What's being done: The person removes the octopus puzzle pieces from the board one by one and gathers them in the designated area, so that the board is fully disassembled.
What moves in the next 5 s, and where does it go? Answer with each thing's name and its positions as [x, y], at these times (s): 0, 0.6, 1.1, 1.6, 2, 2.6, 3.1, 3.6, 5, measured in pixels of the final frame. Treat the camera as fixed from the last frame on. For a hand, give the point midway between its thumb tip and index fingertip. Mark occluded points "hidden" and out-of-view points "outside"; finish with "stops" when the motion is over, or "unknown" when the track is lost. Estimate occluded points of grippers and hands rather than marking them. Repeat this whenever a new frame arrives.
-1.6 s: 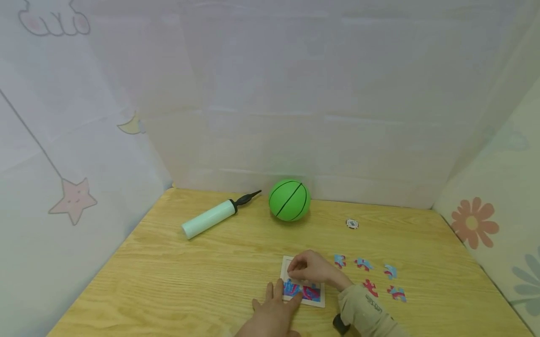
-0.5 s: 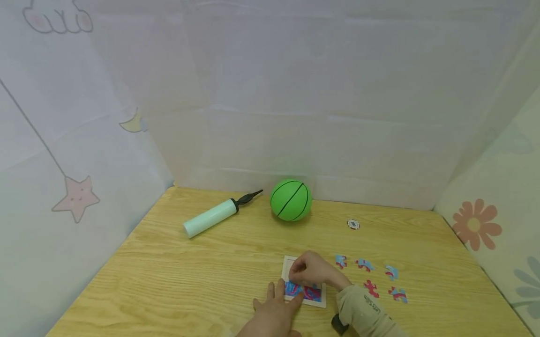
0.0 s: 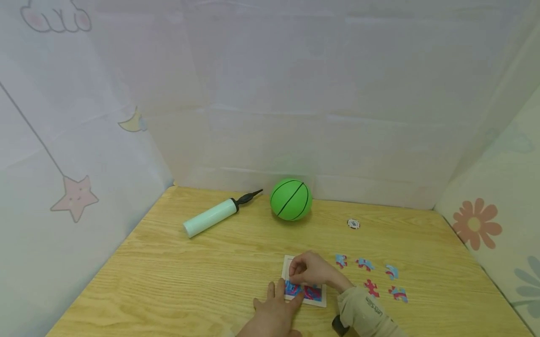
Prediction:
mostly blue corner puzzle piece: [291, 288] [292, 283] [298, 270] [312, 269] [324, 276] [342, 298] [349, 311] stops
right hand: [283, 280] [283, 274] [293, 261] [307, 262] [319, 269] [335, 289] [340, 301] [339, 304] [333, 296]

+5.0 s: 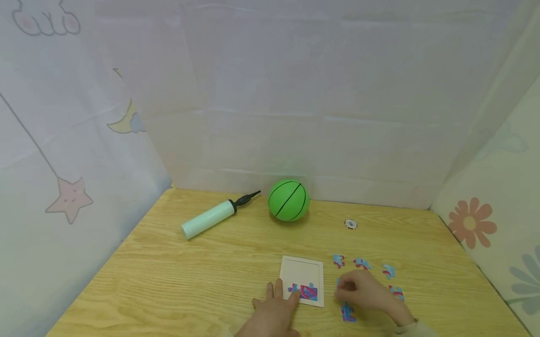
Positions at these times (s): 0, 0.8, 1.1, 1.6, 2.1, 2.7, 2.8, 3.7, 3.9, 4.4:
left hand: [292, 314] [303, 317] stops
right hand: [330, 295] [302, 281] [295, 279] [289, 282] [288, 285] stops

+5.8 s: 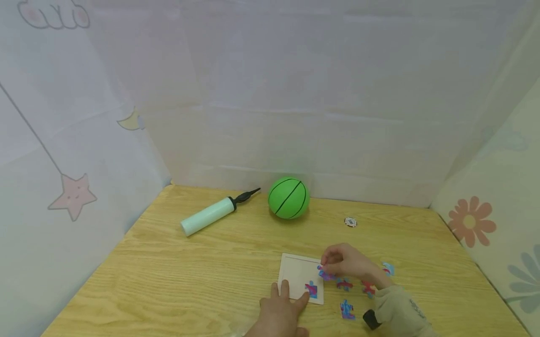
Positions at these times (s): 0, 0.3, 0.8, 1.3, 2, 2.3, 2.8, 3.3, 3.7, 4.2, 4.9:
purple and blue edge puzzle piece: [327, 274] [339, 281] [358, 299] [375, 314] stops
right hand: [315, 268] [329, 276] [348, 294] [364, 308] [364, 306] [357, 296] [322, 278] [303, 279] [304, 282] [303, 282] [307, 274]

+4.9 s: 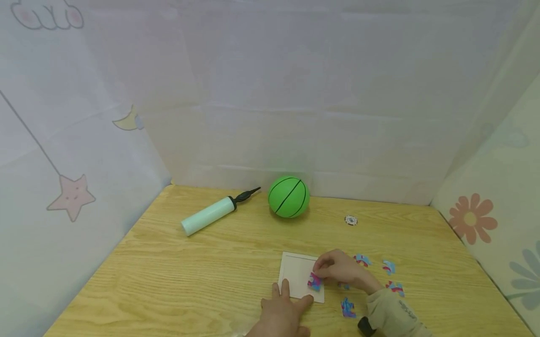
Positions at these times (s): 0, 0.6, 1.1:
magenta and blue corner puzzle piece: [315, 282] [344, 277] [374, 286]
right hand: [308, 273] [337, 267] [365, 277]

